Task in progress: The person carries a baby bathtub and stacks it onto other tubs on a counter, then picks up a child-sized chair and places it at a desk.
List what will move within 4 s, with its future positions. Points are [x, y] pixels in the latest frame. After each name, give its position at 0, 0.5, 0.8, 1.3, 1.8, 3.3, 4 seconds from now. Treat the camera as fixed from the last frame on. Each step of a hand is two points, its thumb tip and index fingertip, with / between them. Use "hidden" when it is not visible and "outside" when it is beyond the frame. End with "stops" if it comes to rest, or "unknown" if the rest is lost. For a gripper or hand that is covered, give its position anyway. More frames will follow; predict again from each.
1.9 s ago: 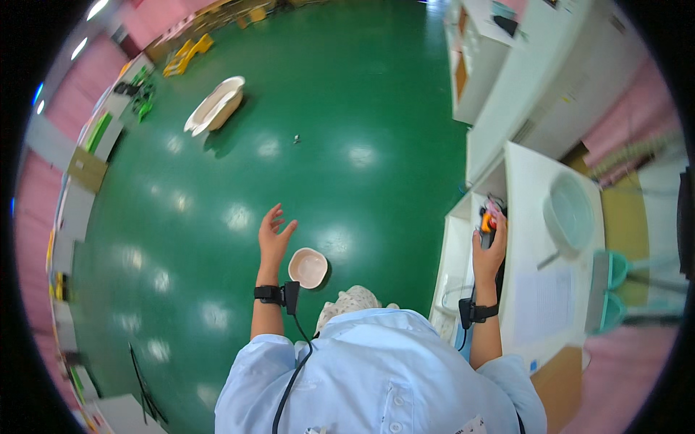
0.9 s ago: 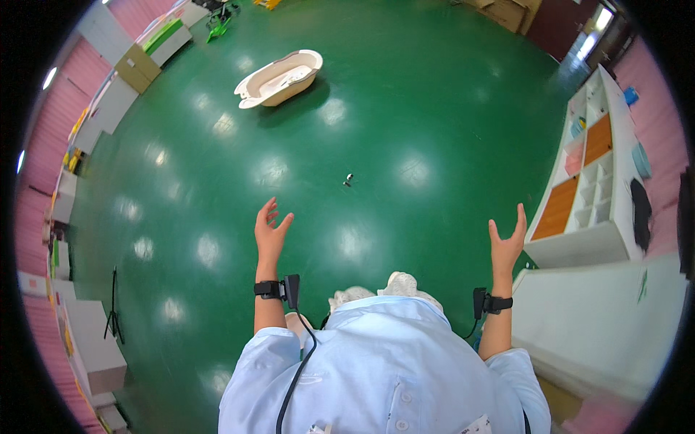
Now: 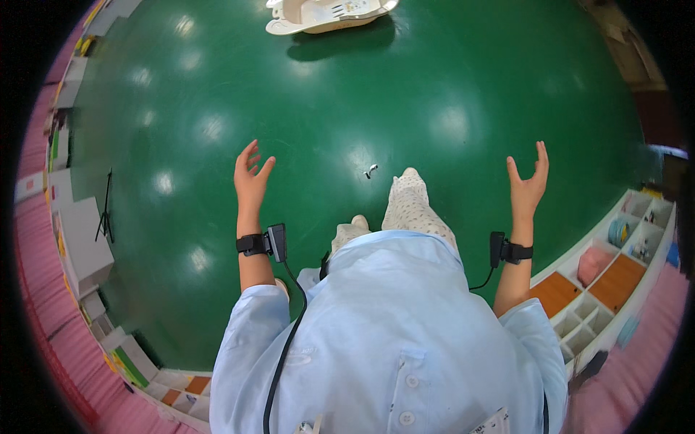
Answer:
cream baby bathtub with taupe rim grips: [331, 12] [331, 12] [331, 12] [331, 12] [331, 12] [342, 12] outside
left hand: [272, 159]/[255, 142] [285, 63]/[268, 54] [287, 15]/[272, 10] outside outside [305, 49]/[299, 55] [296, 20]/[285, 25]
right hand: [514, 157]/[540, 141] [498, 32]/[513, 16] outside outside outside [405, 15]/[413, 17] outside/[411, 2]

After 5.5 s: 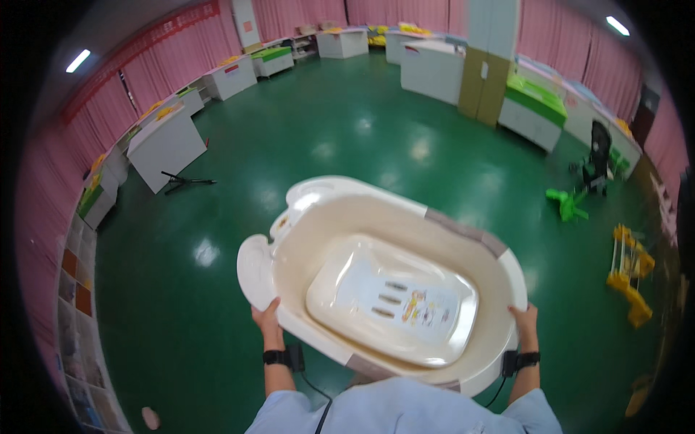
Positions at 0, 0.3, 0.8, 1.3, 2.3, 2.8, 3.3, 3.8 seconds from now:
cream baby bathtub with taupe rim grips: [386, 291] [376, 245] [350, 182] [345, 134] [345, 95] [354, 86] [351, 80] [357, 75]
left hand: [280, 299]/[260, 289] [269, 257]/[253, 251] [258, 207]/[242, 205] [281, 147]/[269, 148] [306, 100]/[299, 102] [321, 85]/[316, 86] [322, 82]/[318, 83] [334, 72]/[330, 73]
right hand: [508, 316]/[513, 311] [498, 254]/[502, 252] [451, 183]/[450, 182] [428, 135]/[432, 133] [397, 94]/[402, 95] [396, 90]/[400, 90] [388, 79]/[392, 80] [388, 78]/[392, 79]

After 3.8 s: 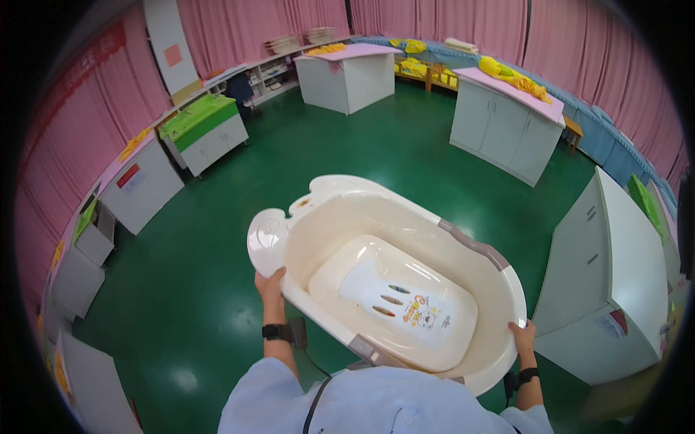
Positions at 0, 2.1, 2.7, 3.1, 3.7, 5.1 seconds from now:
cream baby bathtub with taupe rim grips: [390, 291] [401, 77] [423, 66] [432, 63] [427, 52] [368, 39]
left hand: [282, 262]/[268, 254] [369, 70]/[363, 69] [400, 57]/[397, 56] [420, 50]/[417, 49] [418, 40]/[415, 39] [366, 29]/[363, 28]
right hand: [510, 319]/[517, 314] [448, 92]/[452, 94] [457, 81]/[460, 84] [457, 81]/[458, 85] [450, 71]/[451, 74] [389, 57]/[389, 59]

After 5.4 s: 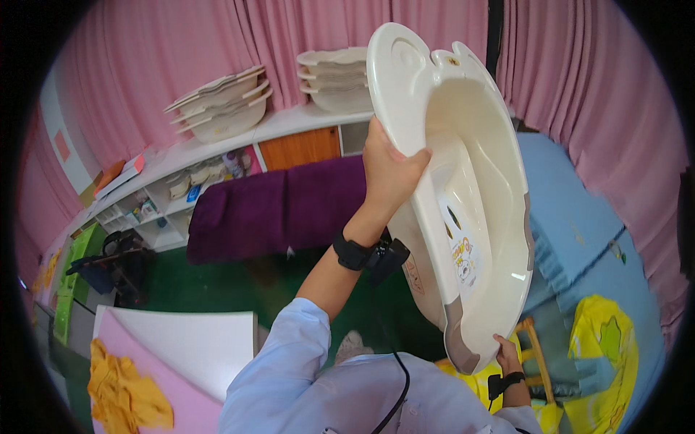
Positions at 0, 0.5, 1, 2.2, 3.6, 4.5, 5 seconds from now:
cream baby bathtub with taupe rim grips: [454, 206] [429, 109] [381, 41] [361, 59] [383, 116] [383, 167] [383, 179]
left hand: [426, 146]/[402, 114] [383, 64]/[368, 50] [333, 34]/[320, 29] [318, 86]/[310, 86] [343, 105]/[334, 88] [365, 142]/[372, 133] [323, 188]/[317, 181]
right hand: [493, 339]/[492, 335] [493, 231]/[495, 232] [477, 75]/[479, 74] [437, 67]/[443, 71] [437, 151]/[438, 153] [432, 191]/[434, 196] [429, 215]/[428, 219]

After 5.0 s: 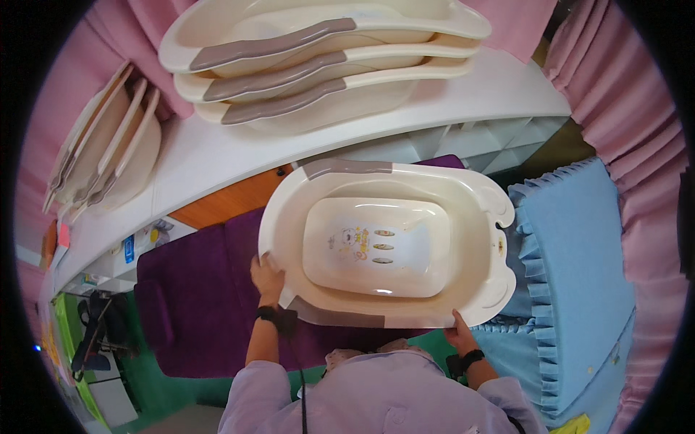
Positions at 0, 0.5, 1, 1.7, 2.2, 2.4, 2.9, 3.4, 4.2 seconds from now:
cream baby bathtub with taupe rim grips: [382, 244] [378, 242] [379, 253] [363, 213] outside outside outside outside [313, 11]
left hand: [276, 274]/[262, 260] [277, 260]/[261, 255] [270, 265]/[259, 264] [171, 273]/[162, 260] [58, 106]/[69, 105] unknown
right hand: [454, 313]/[450, 309] [494, 271]/[510, 269] [487, 256]/[508, 252] [592, 191]/[601, 184] outside [552, 27]/outside outside [432, 21]/[446, 7] [423, 155]/[438, 103]

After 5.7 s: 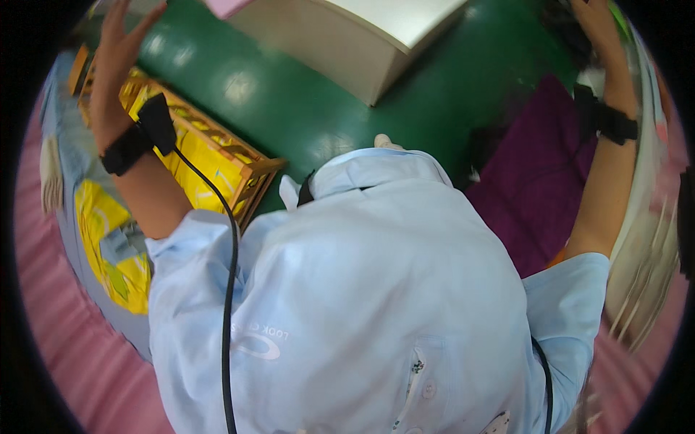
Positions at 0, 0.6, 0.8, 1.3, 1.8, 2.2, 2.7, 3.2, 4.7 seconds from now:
left hand: [165, 18]/outside [167, 238]/[149, 246] [139, 214]/[128, 220] [103, 111]/[97, 111] [86, 46]/[84, 47] unknown

